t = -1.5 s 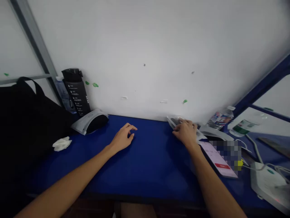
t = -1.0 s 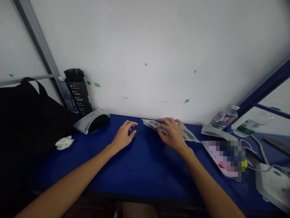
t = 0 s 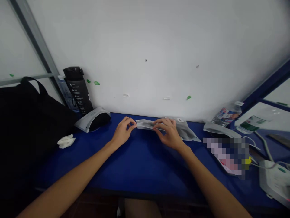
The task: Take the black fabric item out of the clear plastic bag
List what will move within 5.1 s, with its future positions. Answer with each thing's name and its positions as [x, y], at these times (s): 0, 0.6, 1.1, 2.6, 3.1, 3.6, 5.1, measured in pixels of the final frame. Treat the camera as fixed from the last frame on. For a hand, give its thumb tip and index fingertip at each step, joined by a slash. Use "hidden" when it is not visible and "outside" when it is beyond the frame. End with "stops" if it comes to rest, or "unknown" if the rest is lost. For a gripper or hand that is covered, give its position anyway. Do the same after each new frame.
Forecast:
clear plastic zip bag: [149, 125] [149, 124] [149, 124] [149, 124] [143, 122] [143, 124] [141, 124]
black fabric garment: [149, 125] [149, 124] [149, 124] [149, 125] [143, 122] [144, 125] [142, 126]
left hand: [135, 125]/[136, 126] [136, 125]/[137, 125] [136, 124]/[137, 124] [136, 124]/[136, 125] [125, 118]/[126, 120] [138, 129]/[140, 128] [139, 130]/[142, 132]
right hand: [156, 128]/[154, 130] [156, 127]/[155, 128] [156, 127]/[155, 129] [155, 128]/[154, 129] [155, 128]/[156, 129] [152, 130]/[152, 131] [150, 133]/[150, 134]

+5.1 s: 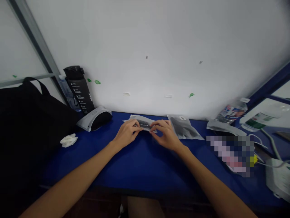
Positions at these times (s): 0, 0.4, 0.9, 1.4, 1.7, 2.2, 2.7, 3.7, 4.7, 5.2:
left hand: [140, 129]/[144, 130] [141, 129]/[144, 131] [142, 129]/[147, 128] [141, 129]/[147, 130] [142, 130]/[147, 130] [142, 130]/[147, 129] [142, 129]/[147, 128] [141, 128]/[144, 128] [144, 130]/[145, 132] [127, 118]/[127, 119]
right hand: [152, 131]/[151, 132] [151, 131]/[151, 132] [151, 132]/[150, 133] [151, 132]/[150, 134] [150, 133]/[149, 134] [150, 133]/[149, 135] [150, 133]/[149, 135] [150, 134]/[150, 133] [150, 133]/[148, 134] [164, 123]/[164, 124]

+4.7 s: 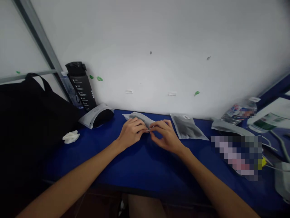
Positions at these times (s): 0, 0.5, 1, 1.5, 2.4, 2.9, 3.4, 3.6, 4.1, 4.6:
clear plastic zip bag: [141, 119] [147, 118] [149, 122] [149, 124] [145, 129] [144, 133] [192, 170] [193, 161] [202, 162] [202, 162]
black fabric garment: [142, 121] [147, 119] [148, 124] [151, 127] [147, 136] [128, 113] [135, 128] [144, 136] [148, 140] [147, 140]
left hand: [146, 128]/[147, 130] [129, 115]/[128, 117] [137, 123]/[135, 122] [142, 128]/[147, 130] [140, 135]/[147, 133] [125, 113]/[123, 112] [136, 112]/[134, 117] [140, 115]/[137, 118] [130, 129]/[136, 117] [132, 133]/[135, 140]
right hand: [152, 132]/[150, 133] [166, 122]/[167, 123] [153, 130]/[155, 131] [158, 122]/[158, 122] [154, 127]/[147, 122] [146, 139]/[142, 129] [200, 184]/[189, 168] [193, 158]/[187, 147] [155, 134]/[151, 131] [157, 135]/[158, 141]

